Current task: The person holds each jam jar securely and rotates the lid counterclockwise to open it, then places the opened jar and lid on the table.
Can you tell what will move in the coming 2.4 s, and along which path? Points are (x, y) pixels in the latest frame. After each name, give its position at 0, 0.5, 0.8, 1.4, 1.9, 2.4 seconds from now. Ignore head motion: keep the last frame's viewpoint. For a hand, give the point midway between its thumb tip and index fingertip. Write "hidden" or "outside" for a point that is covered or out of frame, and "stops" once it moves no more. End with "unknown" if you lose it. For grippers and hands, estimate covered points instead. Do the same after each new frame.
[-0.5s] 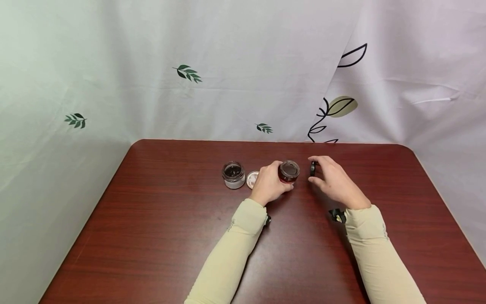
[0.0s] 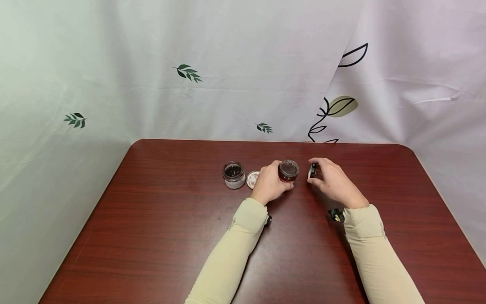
black jar lid with white inside: (313, 171) (310, 174) (309, 175) (307, 177) stops
right hand: (308, 170) (307, 173) (307, 175) (305, 176) stops

